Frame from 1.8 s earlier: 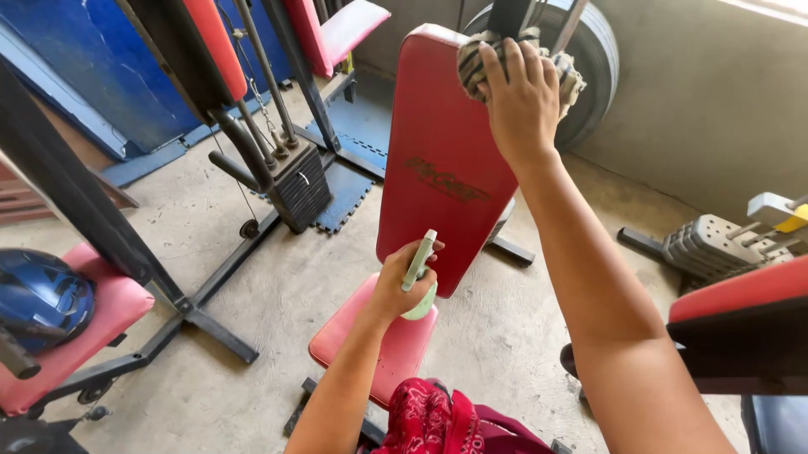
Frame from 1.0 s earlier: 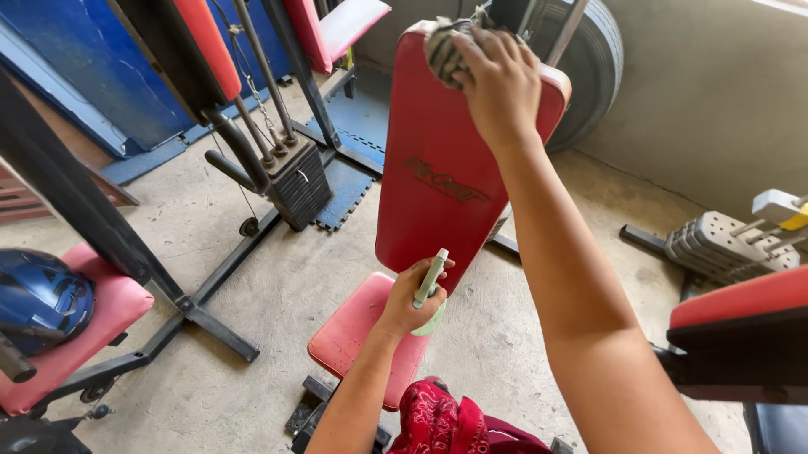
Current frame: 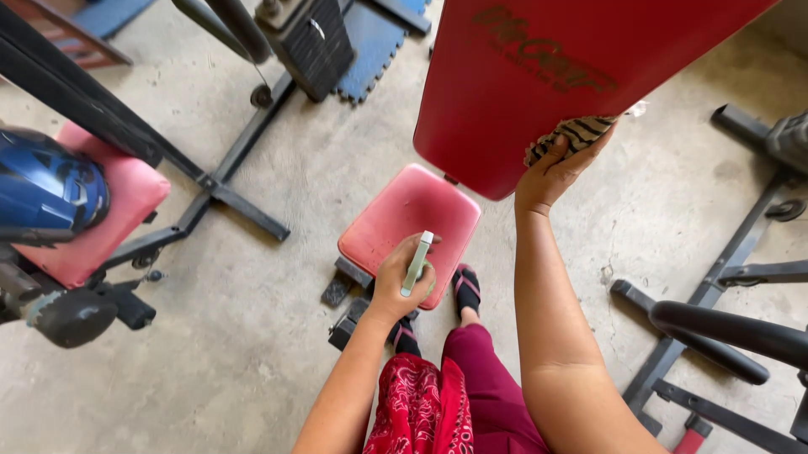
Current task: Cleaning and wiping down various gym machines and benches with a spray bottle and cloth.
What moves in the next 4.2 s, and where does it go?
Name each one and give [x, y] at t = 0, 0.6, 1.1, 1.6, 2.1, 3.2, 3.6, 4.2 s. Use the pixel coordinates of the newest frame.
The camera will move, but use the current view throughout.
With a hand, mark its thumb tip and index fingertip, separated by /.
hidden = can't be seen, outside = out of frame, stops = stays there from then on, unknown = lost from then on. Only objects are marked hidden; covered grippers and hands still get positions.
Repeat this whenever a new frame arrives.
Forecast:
light green spray bottle: [414, 271] [415, 276] [436, 274] [428, 255] [395, 276] [394, 267] [370, 280] [376, 302]
striped cleaning cloth: [574, 136] [465, 224] [457, 218] [454, 182] [451, 150] [446, 110] [418, 175] [406, 271]
left hand: [428, 265]/[435, 239] [427, 274]/[431, 248] [448, 277]/[449, 260] [438, 257]/[444, 239] [404, 276]/[408, 255] [402, 262]/[399, 242] [378, 270]/[373, 253] [385, 306]/[380, 279]
right hand: [566, 137]/[613, 124] [488, 213]/[472, 210] [479, 208]/[466, 202] unknown

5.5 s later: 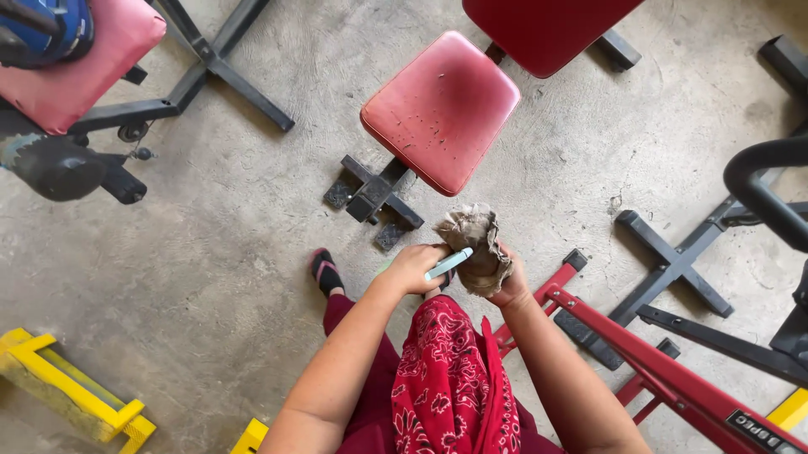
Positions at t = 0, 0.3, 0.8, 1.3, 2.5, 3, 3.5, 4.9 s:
light green spray bottle: [438, 266] [380, 279] [223, 270] [277, 253] [301, 164] stops
striped cleaning cloth: [477, 247] [421, 254] [332, 247] [317, 241] [470, 155] [405, 178] [389, 122] [373, 143]
left hand: [443, 275]/[444, 260] [380, 293]/[386, 268] [228, 289]/[242, 258] [276, 265]/[293, 241] [312, 168]/[327, 156] [315, 162]/[331, 151] [310, 162]/[326, 150] [308, 166]/[326, 154]
right hand: [494, 238]/[464, 236] [443, 253]/[410, 249] [357, 252]/[326, 233] [345, 240]/[317, 228] [445, 143]/[471, 133] [389, 194]/[393, 167] [377, 133]/[383, 110] [363, 159]/[380, 137]

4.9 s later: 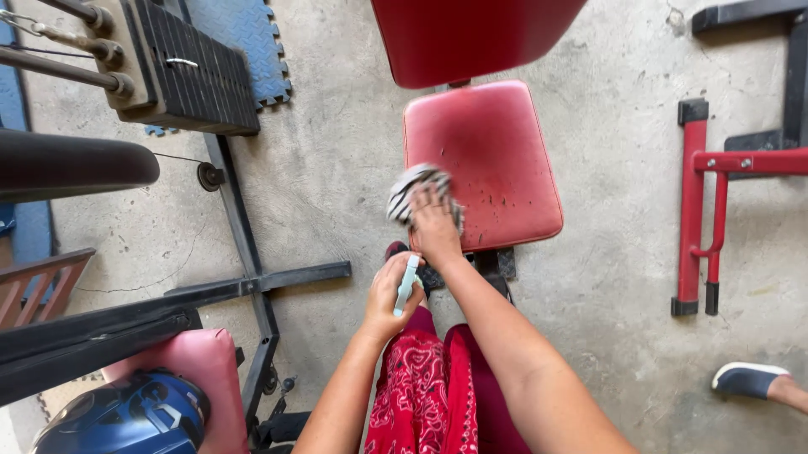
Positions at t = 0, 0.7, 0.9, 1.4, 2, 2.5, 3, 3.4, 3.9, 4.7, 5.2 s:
light green spray bottle: [405, 288] [408, 279] [407, 277] [439, 278] [456, 292] [459, 306] [457, 337] [438, 383] [442, 430] [601, 429] outside
striped cleaning cloth: [423, 197] [409, 150] [469, 119] [470, 211] [473, 278] [485, 250] [501, 266] [481, 283] [499, 339] [650, 422] outside
left hand: [416, 285]/[418, 261] [418, 275]/[419, 251] [418, 274]/[419, 249] [447, 279]/[447, 254] [465, 295]/[463, 271] [470, 314]/[462, 282] [466, 347]/[465, 313] [446, 392]/[446, 360] [449, 441]/[455, 412] [596, 445]/[615, 420] outside
right hand: [429, 216]/[423, 187] [423, 167]/[408, 141] [466, 145]/[461, 117] [476, 241]/[477, 206] [486, 278]/[475, 277] [496, 253]/[488, 238] [512, 268]/[505, 259] [495, 301]/[489, 279] [487, 355]/[487, 345] [670, 424]/[654, 404] outside

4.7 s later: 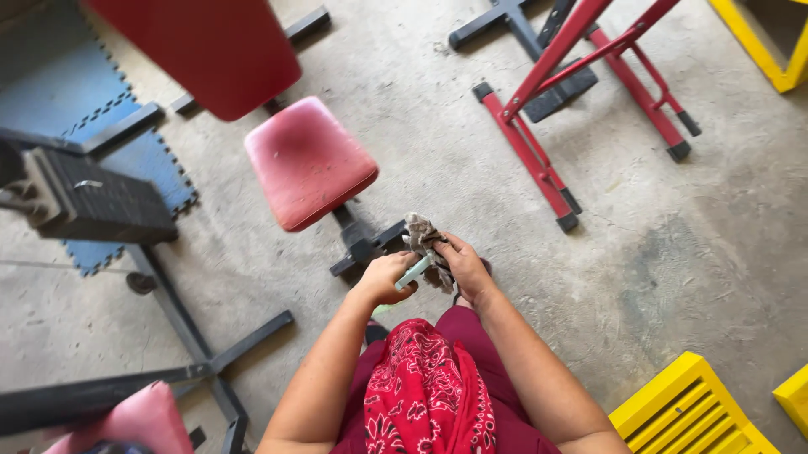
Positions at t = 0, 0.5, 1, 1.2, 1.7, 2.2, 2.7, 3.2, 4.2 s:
light green spray bottle: [409, 275] [516, 190] [584, 65] [590, 21] outside outside outside outside outside
striped cleaning cloth: [429, 250] [557, 161] outside outside outside outside outside outside outside
left hand: [412, 289]/[415, 264] [518, 207]/[532, 176] [594, 73]/[613, 41] [599, 26]/outside outside outside outside outside outside
right hand: [437, 243]/[427, 237] [572, 158]/[559, 151] outside outside outside outside outside outside outside

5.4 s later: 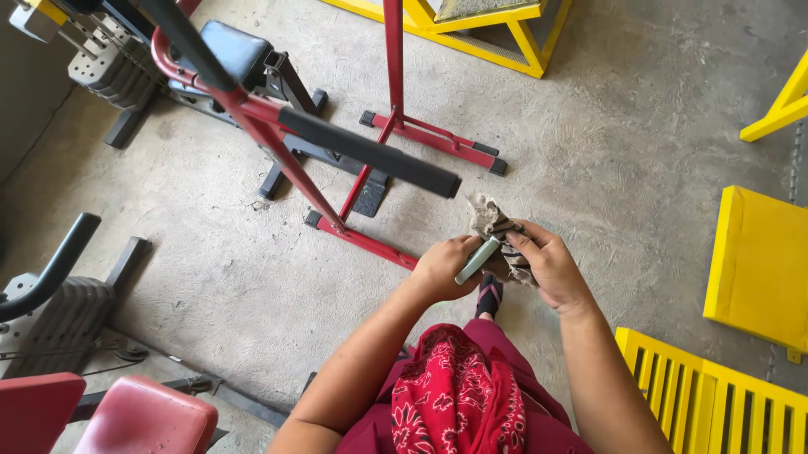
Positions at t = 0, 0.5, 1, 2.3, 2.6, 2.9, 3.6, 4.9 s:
light green spray bottle: [471, 265] [523, 162] [513, 75] outside outside outside outside [424, 145]
striped cleaning cloth: [501, 241] [548, 125] [592, 16] outside outside outside outside [400, 75]
left hand: [480, 277]/[478, 254] [536, 170]/[533, 145] [525, 74]/[523, 42] outside outside outside outside [436, 144]/[417, 127]
right hand: [513, 235]/[500, 227] [555, 117]/[539, 118] outside/[592, 1] outside outside outside outside [398, 58]/[393, 66]

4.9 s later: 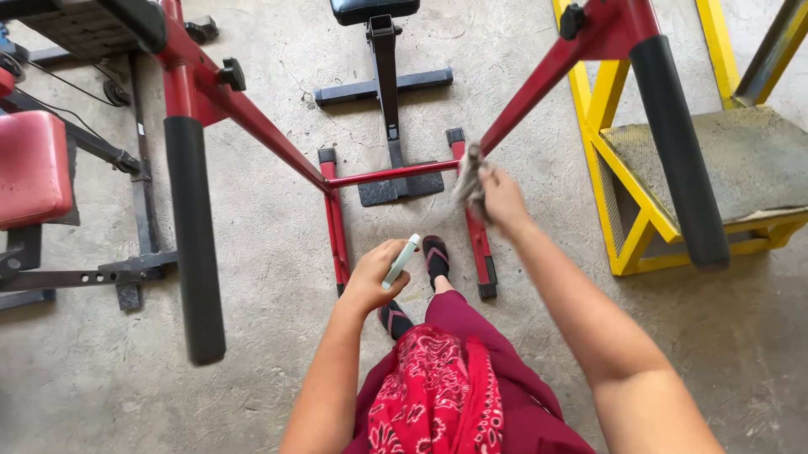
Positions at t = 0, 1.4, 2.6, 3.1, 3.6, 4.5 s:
light green spray bottle: [399, 264] [407, 167] [483, 237] [547, 264] [608, 258] [554, 177]
striped cleaning cloth: [472, 182] [472, 151] [524, 226] [599, 257] [656, 245] [597, 136]
left hand: [408, 274]/[412, 245] [411, 173]/[414, 152] [486, 248]/[500, 223] [549, 279]/[567, 257] [614, 271]/[618, 248] [566, 184]/[561, 151]
right hand: [485, 169]/[477, 168] [463, 168]/[466, 162] [535, 231]/[523, 208] [611, 265]/[598, 234] [670, 245]/[656, 229] [614, 134]/[596, 122]

